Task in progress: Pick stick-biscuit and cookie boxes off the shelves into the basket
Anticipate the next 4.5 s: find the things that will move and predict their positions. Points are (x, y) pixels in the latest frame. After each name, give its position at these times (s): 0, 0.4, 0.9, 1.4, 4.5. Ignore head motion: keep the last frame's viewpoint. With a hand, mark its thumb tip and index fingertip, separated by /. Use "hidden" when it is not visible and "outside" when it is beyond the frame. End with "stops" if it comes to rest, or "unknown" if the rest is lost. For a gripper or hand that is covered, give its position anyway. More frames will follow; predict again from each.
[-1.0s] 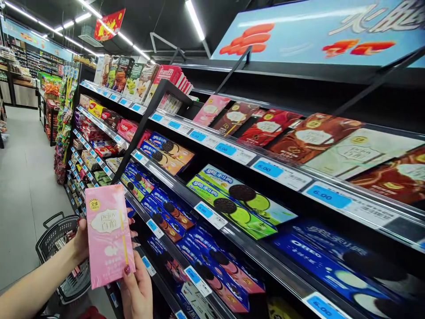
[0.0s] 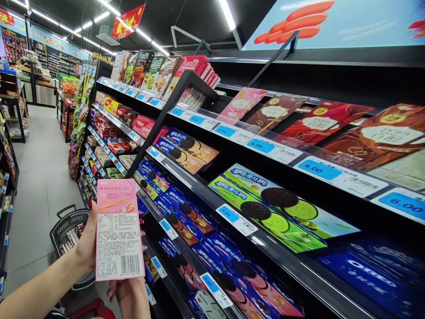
pink Pejoy biscuit box: (119, 229) (112, 222) (114, 223) (118, 232) hidden
left hand: (96, 201)/(136, 213) (99, 203)/(120, 204) (103, 191)/(135, 208) (124, 218)/(127, 213) unknown
right hand: (131, 268)/(116, 268) (135, 268)/(122, 271) (140, 267)/(128, 270) unknown

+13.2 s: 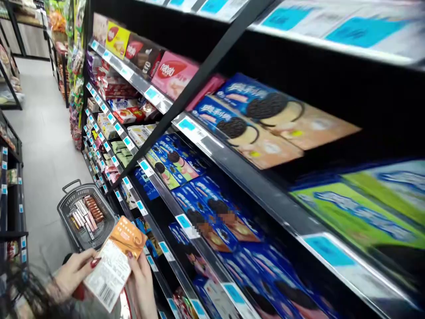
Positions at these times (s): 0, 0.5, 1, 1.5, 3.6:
brown hazelnut-chocolate Pejoy box: (116, 262) (105, 304) (98, 271) (127, 291) hidden
right hand: (130, 252)/(129, 235) (132, 276)/(132, 246) (112, 252)/(108, 239) (120, 257)/(117, 243) (94, 231)/(94, 233)

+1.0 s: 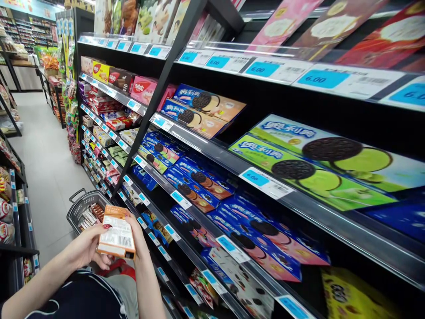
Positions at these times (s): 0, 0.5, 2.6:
brown hazelnut-chocolate Pejoy box: (117, 232) (140, 237) hidden
left hand: (108, 227)/(116, 230) (122, 245)/(120, 224) unknown
right hand: (125, 216)/(120, 210) (131, 216)/(128, 210) (104, 241)/(104, 242)

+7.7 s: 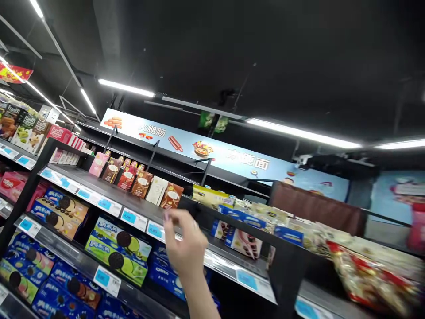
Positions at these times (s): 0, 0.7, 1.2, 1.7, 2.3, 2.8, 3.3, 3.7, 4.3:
brown hazelnut-chocolate Pejoy box: (141, 184) (144, 183) (148, 175) outside hidden outside hidden hidden outside
right hand: (163, 215)/(157, 214) (141, 176)/(144, 171) (153, 163)/(154, 163) (91, 240)/(91, 240) outside unknown

